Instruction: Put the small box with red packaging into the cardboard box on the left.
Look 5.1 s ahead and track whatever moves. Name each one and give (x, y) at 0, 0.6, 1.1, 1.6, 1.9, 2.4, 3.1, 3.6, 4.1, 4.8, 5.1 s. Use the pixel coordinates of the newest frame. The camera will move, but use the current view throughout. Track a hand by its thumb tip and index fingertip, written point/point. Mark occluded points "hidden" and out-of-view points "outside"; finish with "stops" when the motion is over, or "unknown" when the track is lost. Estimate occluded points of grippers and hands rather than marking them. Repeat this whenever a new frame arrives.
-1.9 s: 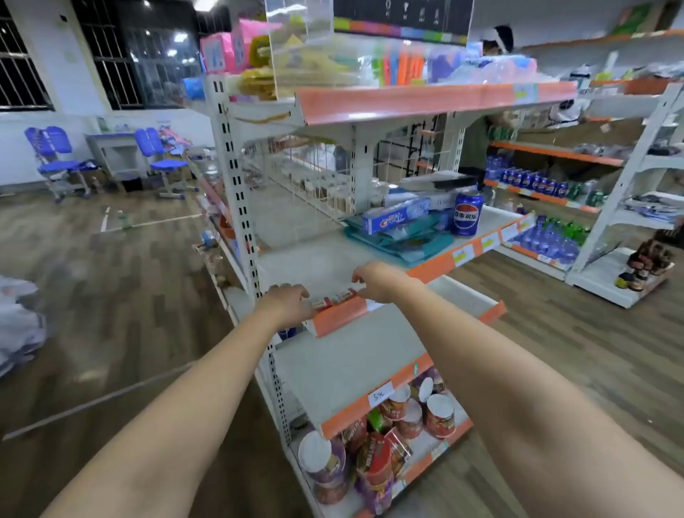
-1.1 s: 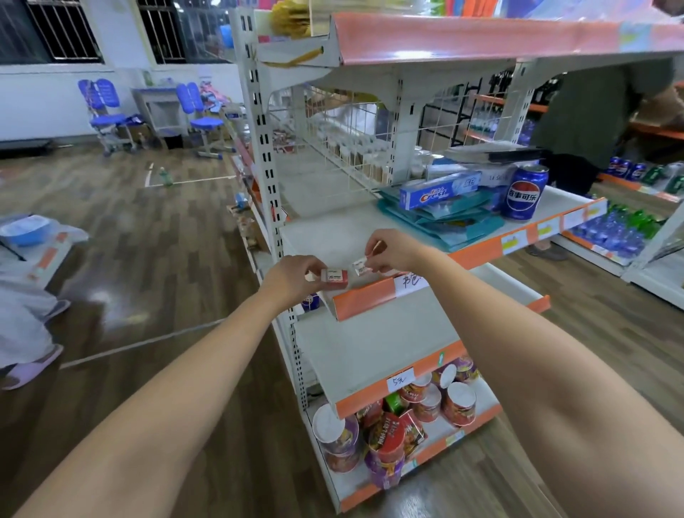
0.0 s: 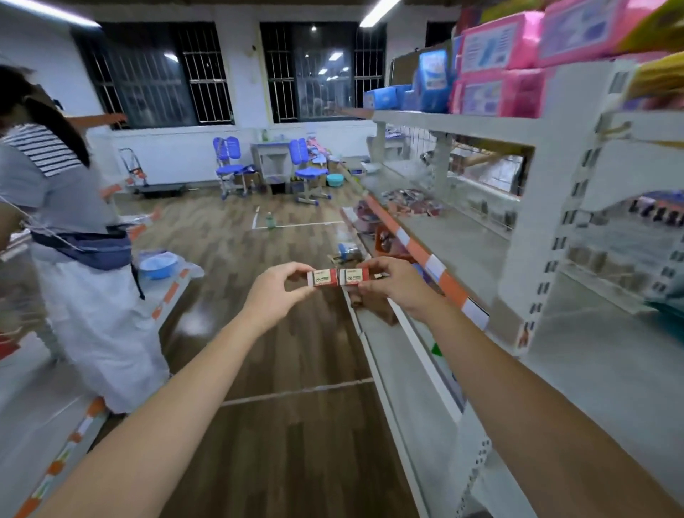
small red and white eraser box: (323, 278) (301, 208) (298, 175) (306, 169) (310, 163) (319, 153) (342, 150) (352, 156) stops
small red and white eraser box: (354, 276) (321, 208) (315, 182) (318, 171) (318, 164) (328, 153) (347, 152) (345, 158) (345, 162) stops
left hand: (314, 287)/(316, 272) (296, 213)/(298, 205) (294, 179)/(296, 173) (304, 171)/(306, 167) (307, 164)/(308, 161) (316, 156)/(317, 151) (339, 153)/(341, 148) (349, 158)/(351, 154) stops
right hand: (362, 289)/(360, 269) (323, 211)/(321, 203) (315, 186)/(315, 180) (319, 174)/(318, 169) (320, 166)/(319, 161) (328, 155)/(329, 152) (347, 153)/(348, 150) (343, 157)/(346, 156) (343, 159)/(347, 160) (345, 161)/(346, 162) (349, 156)/(350, 157)

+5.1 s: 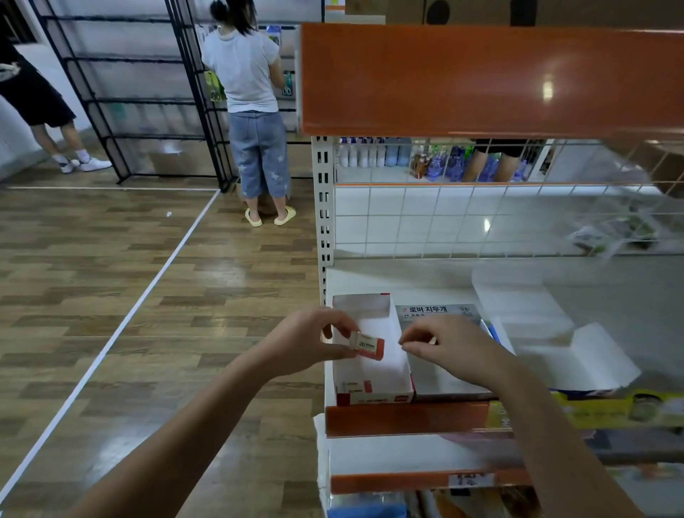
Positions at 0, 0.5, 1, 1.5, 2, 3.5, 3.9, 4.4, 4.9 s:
small red and white eraser box: (367, 345) (393, 374) (394, 382) (389, 377) (394, 385) hidden hidden hidden hidden
left hand: (355, 349)/(361, 330) (392, 370)/(391, 352) (397, 375)/(382, 370) (388, 363)/(383, 362) (391, 376)/(386, 371) outside outside outside outside
right hand: (401, 341)/(394, 342) (400, 347)/(405, 352) (398, 349)/(407, 357) (399, 349)/(404, 357) (400, 349)/(405, 357) outside outside outside outside

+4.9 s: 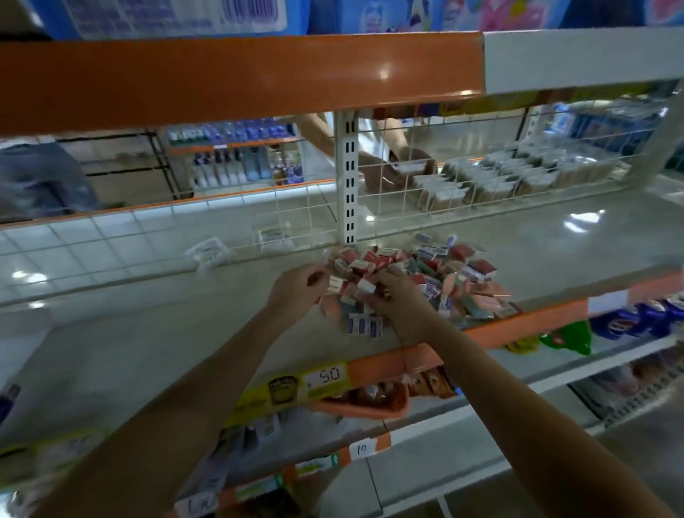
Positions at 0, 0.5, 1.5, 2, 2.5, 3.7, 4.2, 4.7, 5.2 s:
small red and white eraser box: (337, 284) (261, 305) outside outside outside outside outside outside outside
small red and white eraser box: (368, 286) (298, 297) outside outside outside hidden hidden hidden outside
left hand: (325, 277)/(329, 272) (264, 311)/(263, 295) outside outside outside outside outside outside outside
right hand: (361, 294)/(363, 283) (297, 300)/(288, 298) outside outside outside outside outside outside outside

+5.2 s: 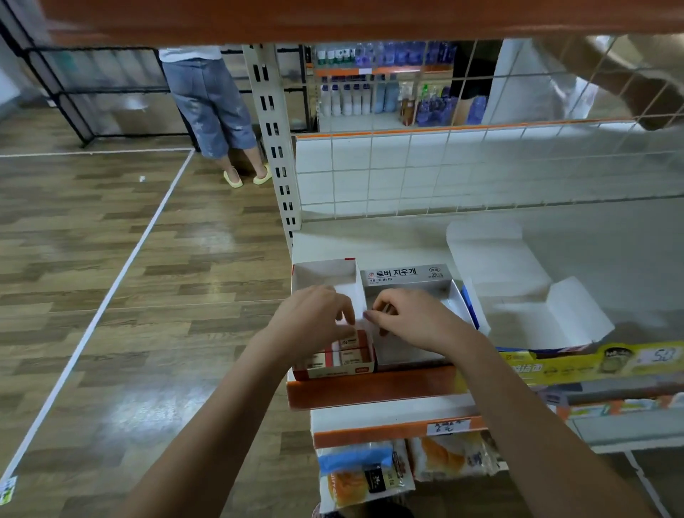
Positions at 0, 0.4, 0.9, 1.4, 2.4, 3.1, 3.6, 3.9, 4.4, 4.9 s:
small red and white eraser box: hidden hidden hidden hidden outside outside outside (639, 408) (388, 320) (299, 287)
small red and white eraser box: hidden hidden hidden hidden outside outside outside (644, 355) (422, 281) (346, 276)
left hand: (359, 322)/(356, 314) (489, 286)/(481, 267) outside outside outside outside outside (615, 411)/(593, 381) (384, 328)/(367, 306) (306, 297)/(293, 279)
right hand: (362, 309)/(370, 317) (499, 279)/(499, 268) outside outside outside outside outside (663, 378)/(634, 351) (428, 296)/(415, 276) (351, 285)/(341, 269)

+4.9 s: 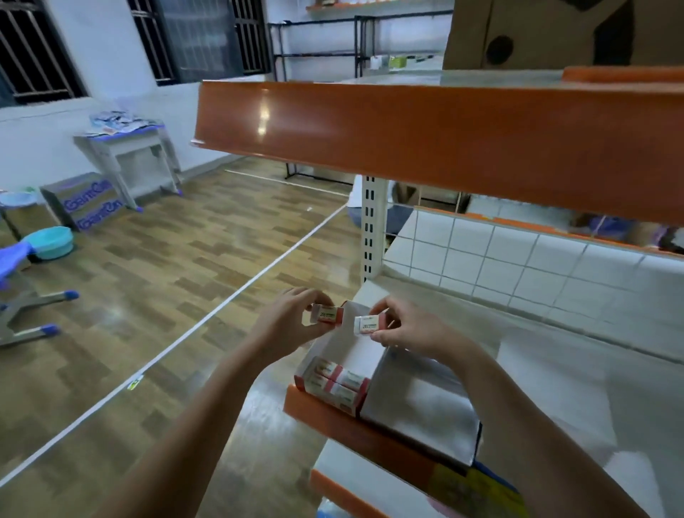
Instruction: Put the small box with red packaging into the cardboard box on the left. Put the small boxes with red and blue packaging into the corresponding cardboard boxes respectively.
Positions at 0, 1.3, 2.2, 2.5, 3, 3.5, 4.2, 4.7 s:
small red and white eraser box: (327, 314) (337, 320) (359, 367) (360, 367) hidden hidden hidden hidden
small red and white eraser box: (370, 324) (339, 356) (339, 356) (339, 356) hidden hidden hidden hidden
left hand: (333, 326)/(330, 307) (347, 332)/(357, 316) (367, 362)/(372, 359) (391, 343)/(392, 333) outside outside outside outside
right hand: (370, 333)/(368, 316) (364, 337)/(373, 326) (377, 364)/(383, 377) (408, 351)/(411, 353) outside unknown

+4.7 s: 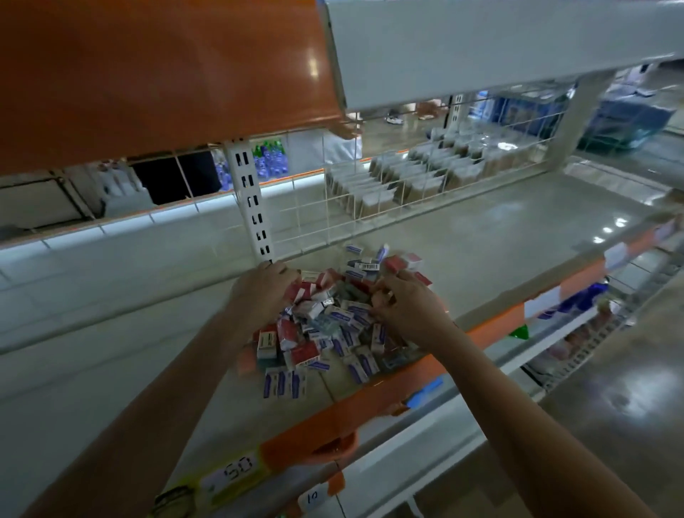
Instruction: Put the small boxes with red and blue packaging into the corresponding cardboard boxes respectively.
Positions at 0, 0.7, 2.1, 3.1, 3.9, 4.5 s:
small red and white eraser box: hidden (289, 284) (289, 351) (303, 367) outside hidden
small salmon-pink eraser: hidden (373, 303) (335, 343) (346, 356) (105, 497) outside
left hand: (292, 289)/(296, 269) (289, 283)/(292, 270) (285, 360)/(281, 348) (315, 372)/(304, 350) outside unknown
right hand: (376, 295)/(374, 287) (366, 308)/(368, 294) (338, 352)/(334, 331) (334, 366)/(341, 344) outside/(80, 484) unknown

